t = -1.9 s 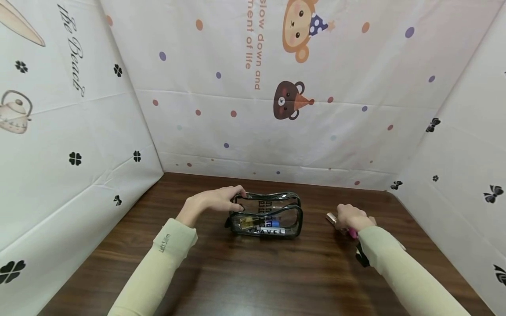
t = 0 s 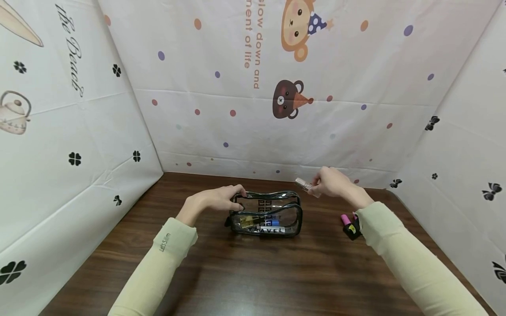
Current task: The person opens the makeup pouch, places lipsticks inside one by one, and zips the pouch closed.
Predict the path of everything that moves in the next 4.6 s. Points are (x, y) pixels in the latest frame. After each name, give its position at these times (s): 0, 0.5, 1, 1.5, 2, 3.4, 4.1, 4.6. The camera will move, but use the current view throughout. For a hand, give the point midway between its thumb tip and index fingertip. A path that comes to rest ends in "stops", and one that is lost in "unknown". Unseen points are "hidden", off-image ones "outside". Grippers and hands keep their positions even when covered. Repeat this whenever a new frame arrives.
lip gloss with silver cap: (307, 187) (291, 188) (283, 196) (280, 201) (280, 221) stops
pink lipstick tube: (346, 221) (346, 221) hidden hidden hidden (343, 221) (331, 206) (321, 198)
right hand: (314, 194) (299, 195) (290, 201) (287, 203) (289, 201) (347, 224) (339, 210) (327, 204)

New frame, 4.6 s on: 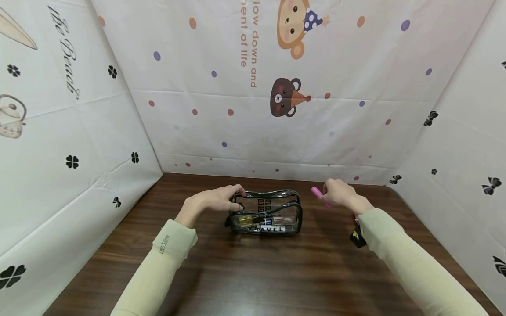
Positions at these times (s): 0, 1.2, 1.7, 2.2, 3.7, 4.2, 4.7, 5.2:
pink lipstick tube: (320, 196) (293, 187) (281, 195) (275, 217) stops
pink lipstick tube: hidden hidden hidden hidden (358, 220) (350, 220) (340, 207) (331, 199)
right hand: (326, 202) (297, 193) (286, 199) (283, 200) (363, 222) (356, 223) (345, 212) (337, 205)

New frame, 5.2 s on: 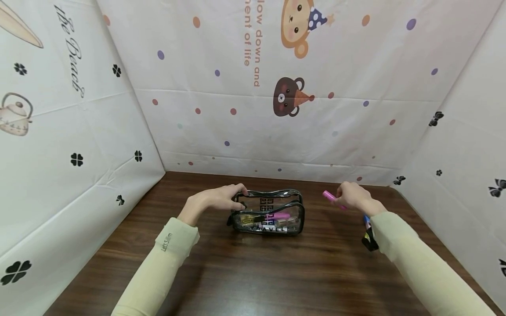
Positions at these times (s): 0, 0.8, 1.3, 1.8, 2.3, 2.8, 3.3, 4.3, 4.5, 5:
pink lipstick tube: (334, 199) (318, 192) (308, 189) (297, 189) (287, 191) (281, 194) (277, 216) stops
right hand: (339, 205) (323, 198) (312, 194) (302, 194) (291, 197) (284, 200) (289, 195) (361, 210) (371, 218) (372, 227)

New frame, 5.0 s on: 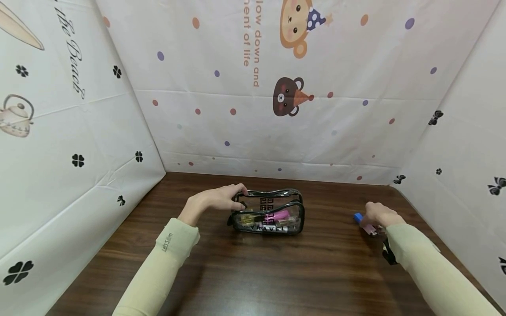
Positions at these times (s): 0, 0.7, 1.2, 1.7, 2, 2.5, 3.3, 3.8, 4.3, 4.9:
lip gloss with blue cap: (364, 224) (353, 213) (343, 201) (332, 195) (326, 191) (312, 185) (283, 186) (266, 193) (259, 202) (252, 220)
right hand: (372, 226) (360, 218) (349, 207) (338, 200) (331, 197) (318, 190) (288, 192) (272, 199) (263, 207) (257, 210)

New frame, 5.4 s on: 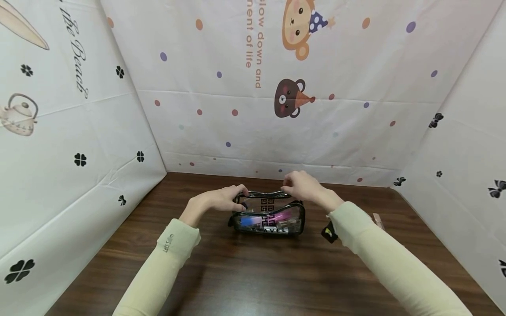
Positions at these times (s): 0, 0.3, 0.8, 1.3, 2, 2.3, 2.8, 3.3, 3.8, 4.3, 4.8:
rose-gold lip gloss with metallic cap: (379, 223) (379, 223) (379, 223) (379, 225) (368, 216) (360, 208) (352, 201) (339, 194) (320, 185) (298, 184) (270, 193)
right hand: (285, 191) (318, 189) (363, 206) (382, 227) (375, 221) (365, 215) (357, 208) (344, 203) (326, 194) (300, 190) (273, 199)

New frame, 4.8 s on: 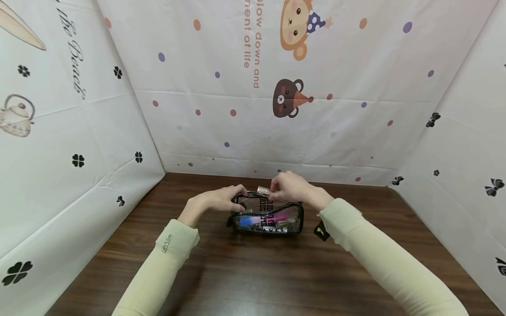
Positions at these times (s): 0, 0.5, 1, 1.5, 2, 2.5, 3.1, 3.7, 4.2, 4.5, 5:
rose-gold lip gloss with metallic cap: (269, 193) (258, 211) (258, 211) (258, 211) (258, 211) (258, 211) (258, 211) (258, 211) (258, 211) (258, 211) hidden
left hand: (247, 204) (245, 204) (247, 204) (247, 205) (247, 204) (247, 204) (248, 204) (248, 205) (248, 203) (248, 204) (263, 206)
right hand: (272, 199) (264, 195) (311, 211) (306, 217) (306, 215) (305, 215) (306, 217) stops

